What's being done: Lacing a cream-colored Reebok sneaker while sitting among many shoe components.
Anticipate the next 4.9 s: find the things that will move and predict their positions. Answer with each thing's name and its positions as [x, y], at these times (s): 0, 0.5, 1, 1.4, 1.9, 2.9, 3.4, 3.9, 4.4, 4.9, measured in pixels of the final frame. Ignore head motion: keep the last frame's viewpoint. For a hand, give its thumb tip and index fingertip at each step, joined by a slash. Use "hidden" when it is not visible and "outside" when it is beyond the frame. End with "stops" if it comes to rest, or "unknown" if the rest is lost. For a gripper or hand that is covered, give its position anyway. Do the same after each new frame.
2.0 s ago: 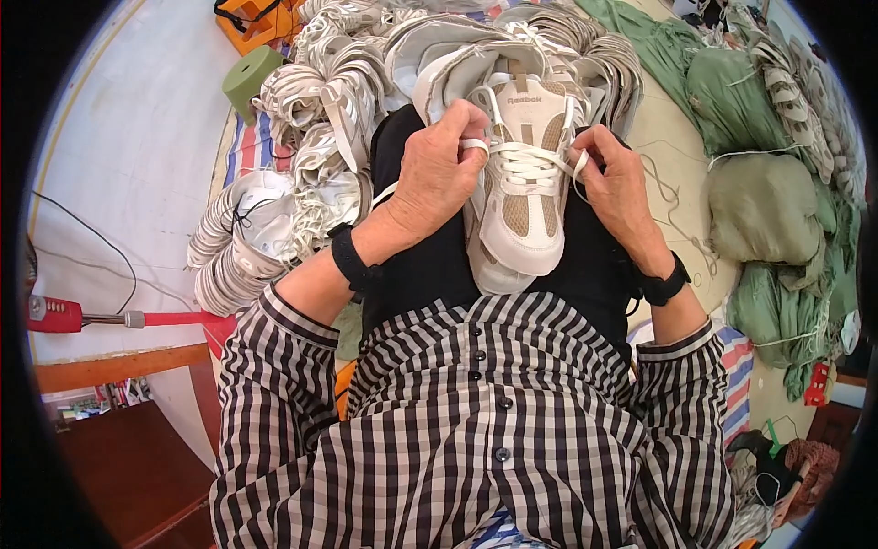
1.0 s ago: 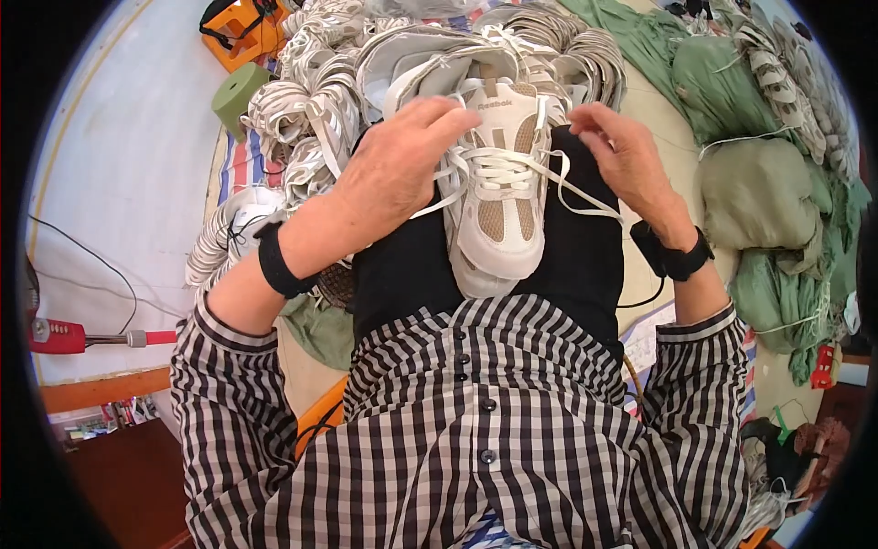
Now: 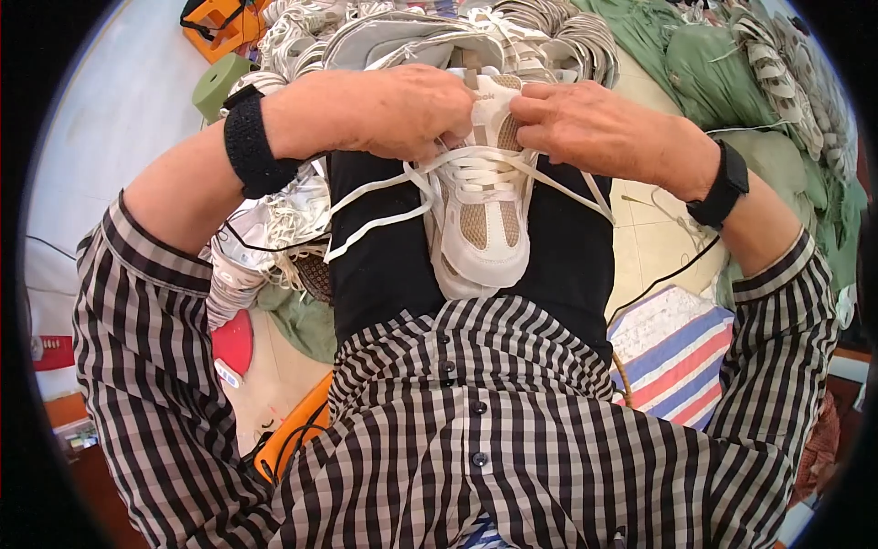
cream Reebok sneaker upper: [484, 192] [483, 192] [482, 191] [485, 190] [467, 163] [484, 198] [490, 182] stops
flat cream shoelace: [484, 169] [483, 168] [483, 171] [486, 170] [467, 178] [507, 173] [497, 155] [495, 155] [489, 158] [488, 154]
left hand: [430, 146]/[433, 140] [435, 140]/[437, 136] [436, 144]/[441, 138] [461, 131]/[456, 130] [555, 419]/[574, 410] [517, 129]/[522, 95] [462, 142]/[464, 127] [446, 140]/[460, 127] [372, 200]/[391, 170] [418, 200]/[410, 197]
right hand: [546, 152]/[540, 139] [539, 146]/[534, 138] [520, 143]/[519, 136] [500, 103]/[508, 108] [164, 354]/[186, 338] [541, 159]/[545, 154] [591, 158]/[598, 158] [599, 115]/[587, 113] [597, 123]/[582, 124] [603, 123]/[584, 122]

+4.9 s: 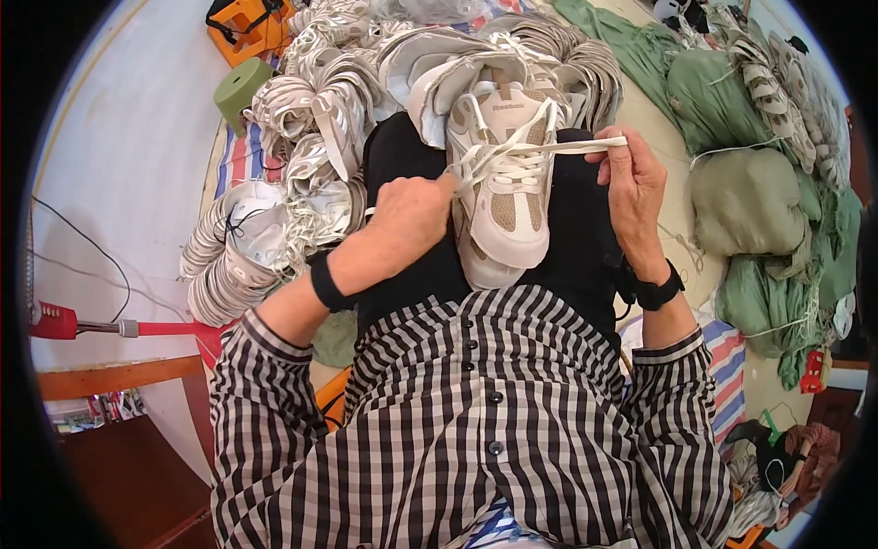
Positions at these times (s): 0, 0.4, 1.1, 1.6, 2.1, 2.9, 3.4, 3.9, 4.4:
left hand: [445, 199]/[438, 197] [371, 195]/[382, 180] [253, 188]/[258, 179] [482, 183]/[482, 160] [478, 163]/[476, 163] [435, 172]/[440, 155] [354, 156]/[374, 143] [315, 185]/[329, 171] [207, 221]/[207, 218]
right hand: [611, 134]/[595, 134] [605, 133]/[592, 137] [555, 141]/[559, 141] [536, 134]/[533, 121] [572, 145]/[579, 140] [649, 156]/[649, 145] [572, 152]/[567, 144] [599, 144]/[594, 141] [731, 212]/[731, 211]

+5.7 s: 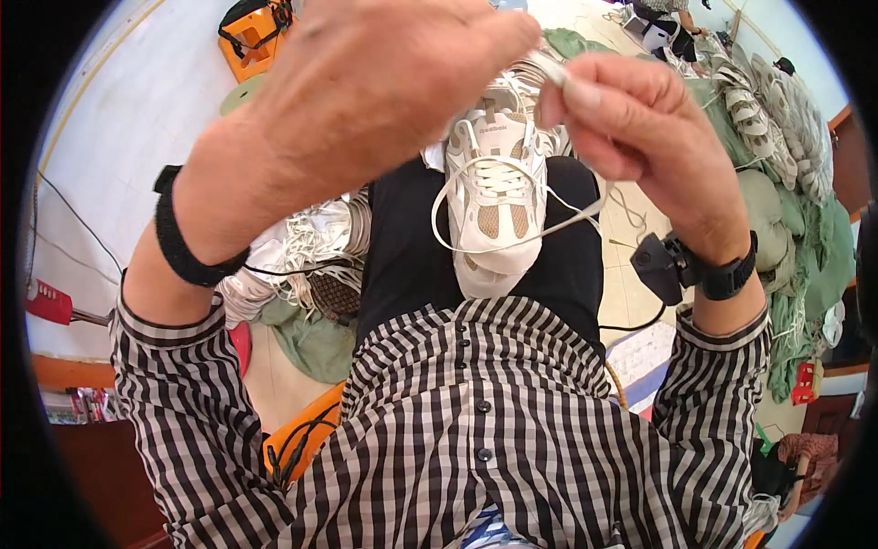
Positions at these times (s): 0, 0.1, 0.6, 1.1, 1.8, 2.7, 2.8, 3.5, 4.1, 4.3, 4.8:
cream Reebok sneaker upper: [498, 196] [497, 199] [502, 195] [496, 198] [504, 211] [501, 214] [501, 214] [498, 208] [490, 219] [492, 212] [501, 202]
flat cream shoelace: [498, 176] [500, 181] [511, 176] [500, 180] [505, 192] [503, 194] [503, 194] [497, 191] [491, 201] [493, 195] [503, 183]
left hand: [472, 56]/[522, 30] [500, 92]/[557, 66] [502, 133]/[523, 108] [486, 129]/[479, 112] [505, 138]/[495, 136] [506, 128]/[495, 133] [506, 128]/[496, 133] [472, 165]/[477, 148] [478, 169]/[471, 165] [470, 176]/[468, 166] [332, 255]/[327, 249]
right hand: [569, 80]/[531, 113] [563, 101]/[535, 133] [680, 114]/[656, 118] [772, 194]/[765, 188] [521, 154]/[523, 150] [521, 172]/[518, 168] [519, 171]/[516, 168] [514, 166]/[515, 163] [502, 177]/[501, 166] [500, 171]/[499, 157] [573, 130]/[565, 139]

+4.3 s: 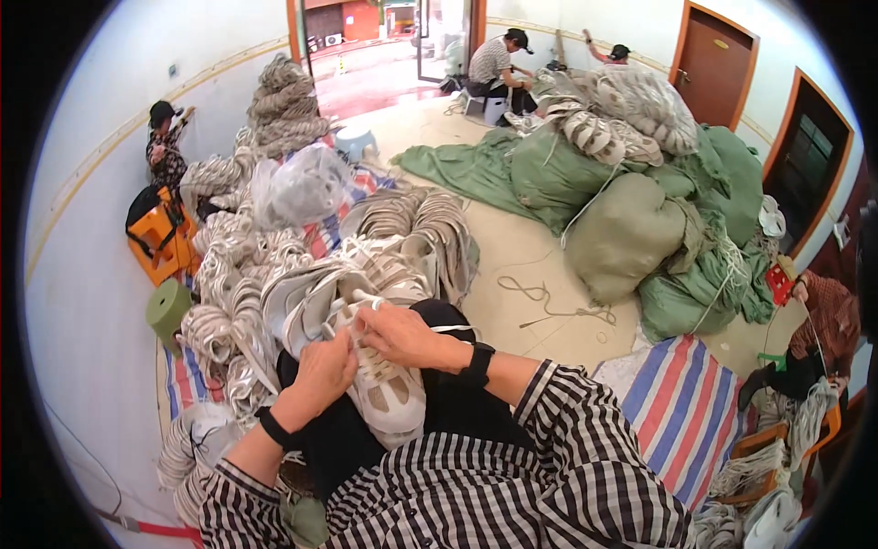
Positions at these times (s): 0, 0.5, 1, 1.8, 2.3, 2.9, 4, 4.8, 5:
cream Reebok sneaker upper: [380, 373] [375, 369] [369, 373] [393, 366] [379, 371] [357, 420] [365, 363] [382, 367] [381, 366]
flat cream shoelace: [375, 360] [370, 354] [364, 358] [387, 350] [373, 355] [484, 346] [363, 355] [375, 353] [375, 352]
left hand: [350, 353]/[345, 346] [276, 447]/[271, 444] [334, 397]/[332, 391] [196, 480]/[197, 474] [286, 438]/[283, 417] [417, 378]/[428, 370] [382, 400]/[392, 398] [351, 342]/[347, 340] [351, 344]/[345, 342]
right hand: [372, 338]/[367, 327] [395, 294]/[395, 301] [375, 316]/[372, 322] [383, 302]/[383, 298] [422, 343]/[417, 345] [710, 213]/[694, 221] [387, 393]/[388, 388] [357, 296]/[358, 294] [355, 297]/[357, 295]

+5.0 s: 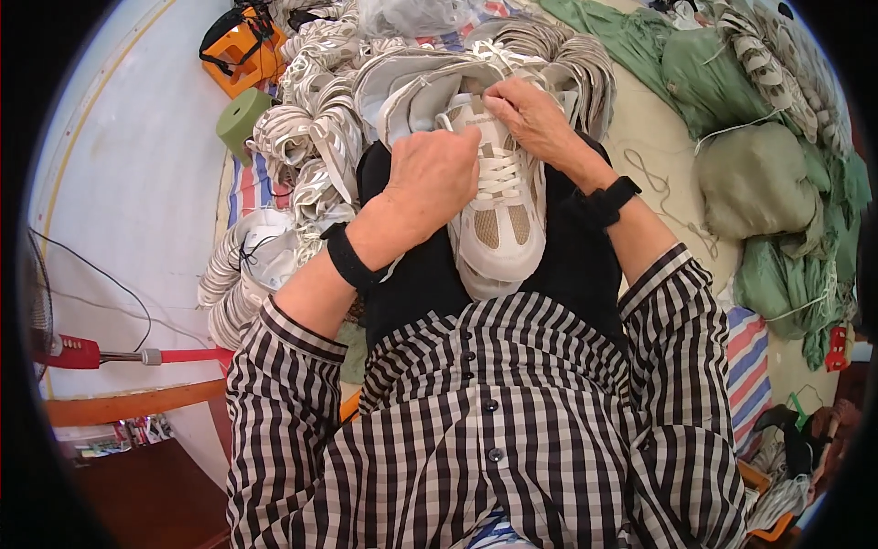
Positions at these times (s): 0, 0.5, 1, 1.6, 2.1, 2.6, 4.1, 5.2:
left hand: [468, 155]/[461, 151] [460, 153]/[454, 154] [478, 151]/[469, 147] [482, 151]/[482, 156] [482, 155]/[483, 157] [429, 158]/[433, 149] [362, 174]/[367, 164] [273, 231]/[273, 230]
right hand: [488, 101]/[487, 102] [482, 104]/[483, 101] [486, 105]/[486, 98] [520, 142]/[513, 130] [508, 142]/[514, 133] [719, 135]/[716, 137] [573, 166]/[574, 165] [652, 173]/[649, 168]

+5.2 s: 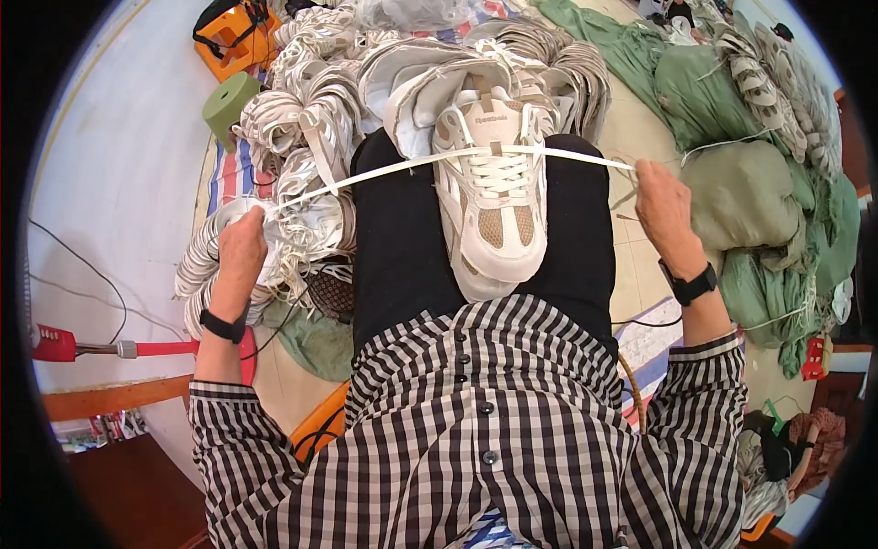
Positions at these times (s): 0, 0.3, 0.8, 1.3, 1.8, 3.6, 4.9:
left hand: [257, 220]/[257, 219] [241, 236]/[243, 236] [213, 270]/[215, 268] [215, 282]/[215, 277] [390, 188]/[394, 177] [444, 154]/[463, 132] [447, 159]/[454, 152]
right hand: [646, 182]/[644, 177] [683, 205]/[682, 205] [730, 277]/[727, 276] [709, 262]/[707, 251] [536, 136]/[537, 136] [550, 144]/[536, 129] [530, 148]/[533, 142]

